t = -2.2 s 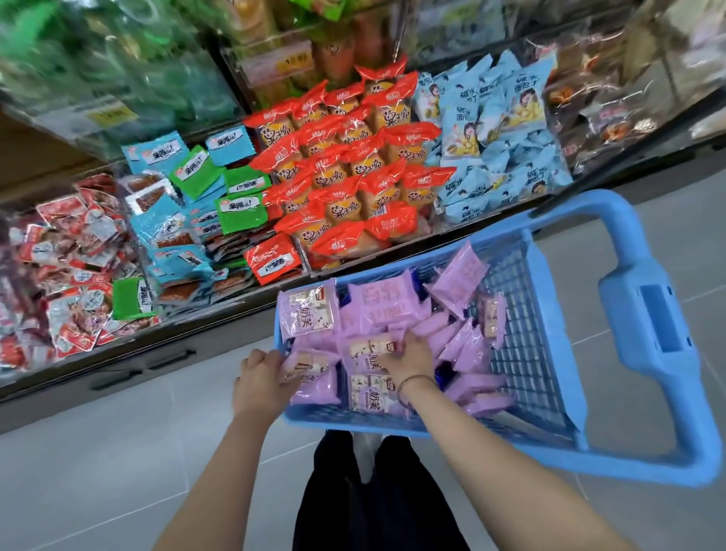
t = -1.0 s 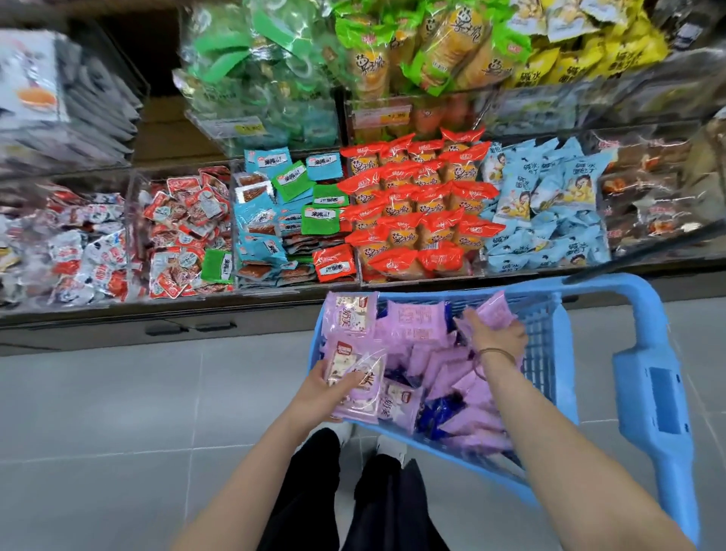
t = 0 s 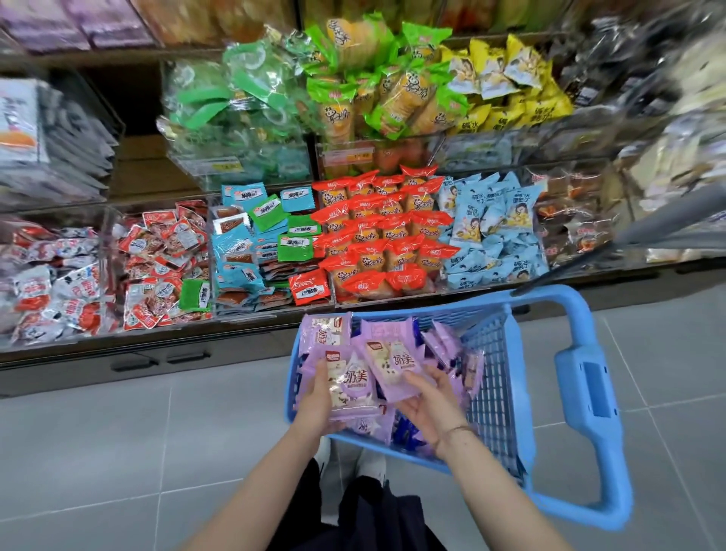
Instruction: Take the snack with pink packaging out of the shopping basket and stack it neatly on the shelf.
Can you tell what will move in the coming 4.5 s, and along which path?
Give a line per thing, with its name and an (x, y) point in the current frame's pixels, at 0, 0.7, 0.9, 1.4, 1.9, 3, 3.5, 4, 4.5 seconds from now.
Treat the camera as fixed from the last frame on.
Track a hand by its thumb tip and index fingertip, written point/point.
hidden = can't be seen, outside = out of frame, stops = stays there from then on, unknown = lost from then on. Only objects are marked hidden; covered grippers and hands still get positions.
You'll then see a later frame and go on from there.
pink snack packet: (346, 384) (338, 402) (330, 410) (320, 418) (282, 407) outside outside outside outside
pink snack packet: (391, 362) (336, 383) (326, 392) (316, 402) (277, 392) outside outside outside outside
pink snack packet: (473, 371) (473, 371) (474, 369) (477, 361) (432, 351) (138, 288) (59, 92) outside outside
left hand: (320, 355)/(327, 369) (347, 391)/(330, 389) (337, 398)/(323, 399) (325, 407)/(316, 412) (287, 397)/(281, 401) outside/(13, 340) outside outside outside
right hand: (400, 377)/(413, 364) (459, 383)/(472, 395) (463, 379)/(481, 394) (480, 372)/(485, 377) (425, 372)/(427, 367) (165, 299)/(152, 294) (92, 112)/(79, 108) outside outside

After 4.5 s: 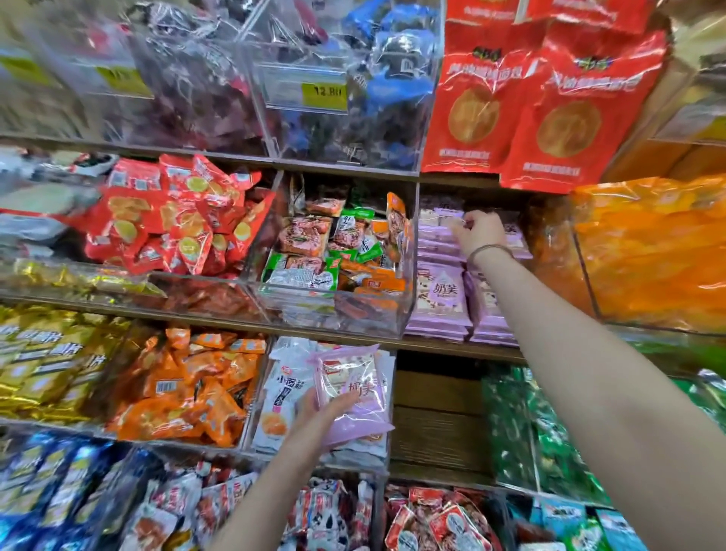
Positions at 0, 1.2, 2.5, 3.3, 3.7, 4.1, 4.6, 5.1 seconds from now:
pink snack packet: (353, 396) (346, 399) (342, 400) (341, 402) (340, 401) (338, 397) (420, 390) (508, 300)
pink snack packet: hidden (346, 395) (344, 397) (469, 325) (441, 273) stops
pink snack packet: (351, 386) (495, 326) (501, 222) stops
left hand: (355, 398)/(326, 372) (347, 385)/(323, 387) (347, 388)/(330, 392) (338, 391)/(325, 391) (338, 392)/(319, 390) (334, 390)/(307, 395) (400, 403)/(400, 408) (391, 437)/(379, 417)
right hand: (452, 221)/(460, 224) (516, 339)/(496, 342) (356, 410)/(372, 397) (479, 329)/(483, 321) (455, 281)/(456, 297) (456, 301)/(474, 279) (441, 405)/(437, 394) (523, 309)/(523, 308)

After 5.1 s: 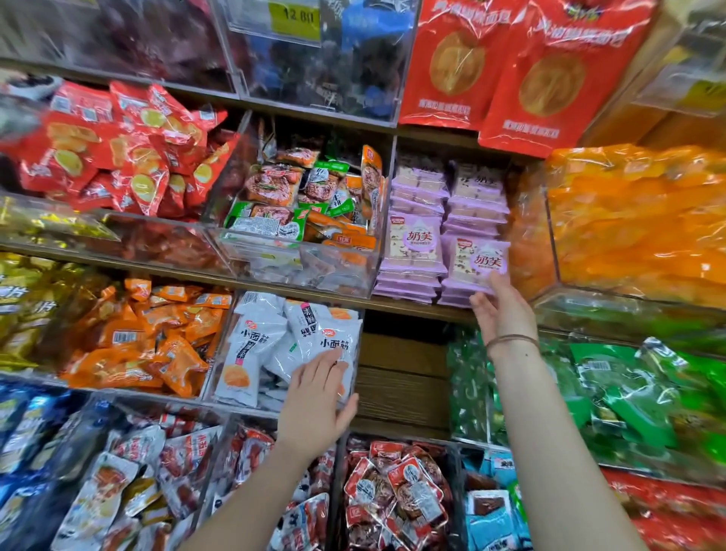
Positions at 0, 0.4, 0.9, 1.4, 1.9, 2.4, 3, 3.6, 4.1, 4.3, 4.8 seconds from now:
left hand: (353, 392)/(343, 373) (354, 393)/(344, 374) (359, 435)/(348, 401) outside outside outside outside outside outside outside outside
right hand: (490, 273)/(491, 273) (489, 269)/(485, 282) (457, 391)/(449, 386) outside outside outside outside outside outside outside outside

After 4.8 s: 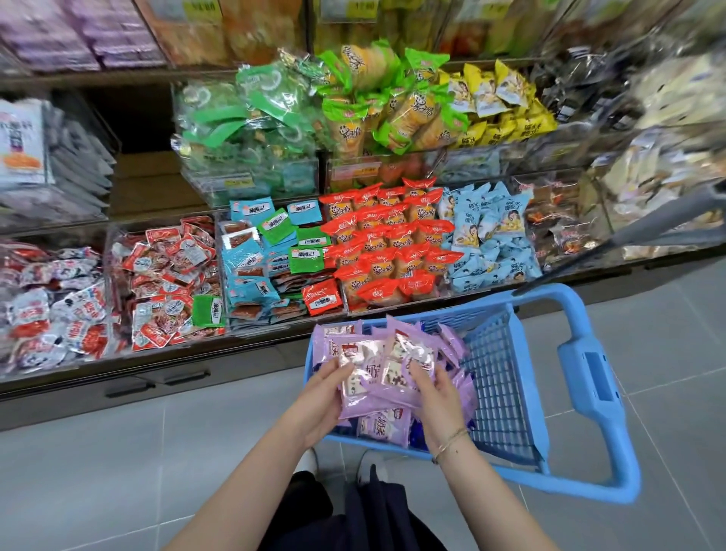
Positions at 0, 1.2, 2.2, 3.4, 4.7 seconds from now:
pink snack packet: (361, 375) (306, 440) (347, 401) (346, 419) (283, 474)
pink snack packet: (405, 364) (302, 433) (346, 393) hidden hidden
pink snack packet: (464, 394) (462, 390) (392, 405) (364, 390) (271, 460)
left hand: (357, 365)/(363, 355) (307, 434)/(302, 424) (347, 370)/(354, 374) (360, 391)/(352, 376) (274, 461)/(284, 453)
right hand: (410, 362)/(422, 357) (458, 401)/(469, 400) (421, 380)/(425, 389) (381, 389)/(378, 381) (405, 364)/(402, 334)

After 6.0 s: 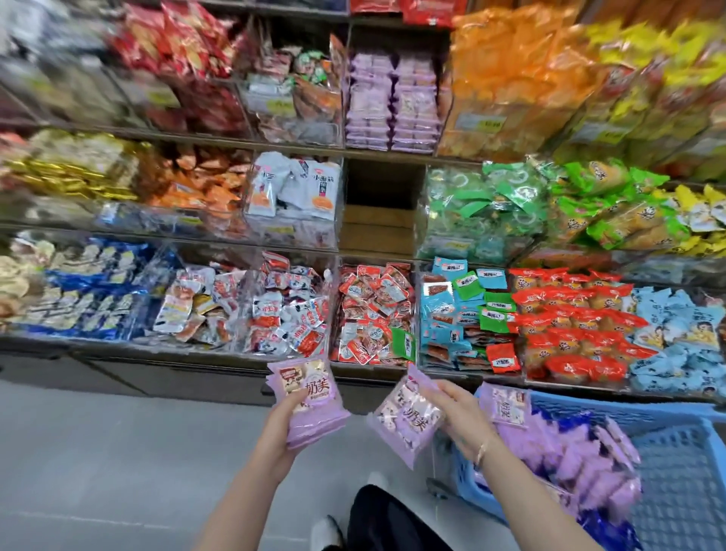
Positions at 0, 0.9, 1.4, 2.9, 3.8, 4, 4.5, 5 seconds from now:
pink snack packet: (311, 411) (307, 199) (289, 157) (320, 166) (319, 185) (319, 187) (317, 183) (316, 179)
pink snack packet: hidden hidden hidden hidden (322, 198) (322, 199) (319, 190) (345, 175)
pink snack packet: (306, 392) (302, 192) (288, 155) (323, 161) (415, 50) stops
pink snack packet: (408, 415) (385, 181) (373, 52) (370, 42) stops
left hand: (309, 394)/(317, 387) (304, 194)/(307, 195) (287, 154)/(292, 158) (322, 148)/(324, 174) (312, 171)/(307, 191) (313, 172)/(308, 192) (316, 170)/(309, 189) (318, 178)/(323, 182)
right hand: (419, 391)/(417, 392) (390, 189)/(383, 177) (382, 48)/(384, 54) (334, 166)/(343, 184) (425, 51)/(422, 52) (422, 61)/(424, 76) (314, 184)/(333, 183) (347, 171)/(352, 176)

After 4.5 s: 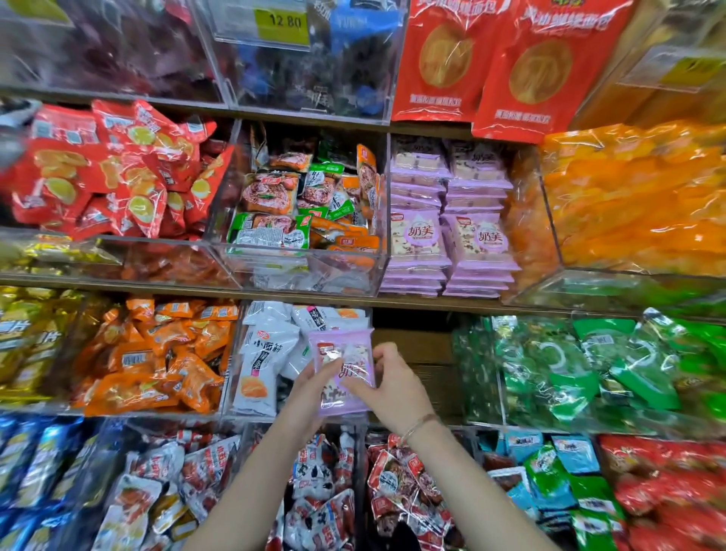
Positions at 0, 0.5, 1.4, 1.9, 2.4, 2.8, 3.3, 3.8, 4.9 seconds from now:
pink snack packet: (343, 374) (343, 373) (346, 370) (383, 365) (486, 265) (484, 238) (484, 227) (487, 237) hidden
pink snack packet: (343, 367) (383, 349) (416, 223) (419, 225) (419, 225) (419, 225) (419, 225) (419, 225) hidden
left hand: (342, 356)/(323, 350) (343, 358)/(348, 355) (343, 358)/(342, 355) (366, 346)/(377, 354) (364, 406)/(353, 382) (364, 407)/(356, 383) (364, 406)/(356, 382) (369, 433)/(363, 404) outside
right hand: (339, 380)/(366, 366) (390, 356)/(395, 356) (430, 218)/(446, 202) (408, 365)/(400, 374) (514, 266)/(501, 274) (492, 256)/(491, 256) (491, 244)/(483, 251) (491, 413)/(481, 408) outside

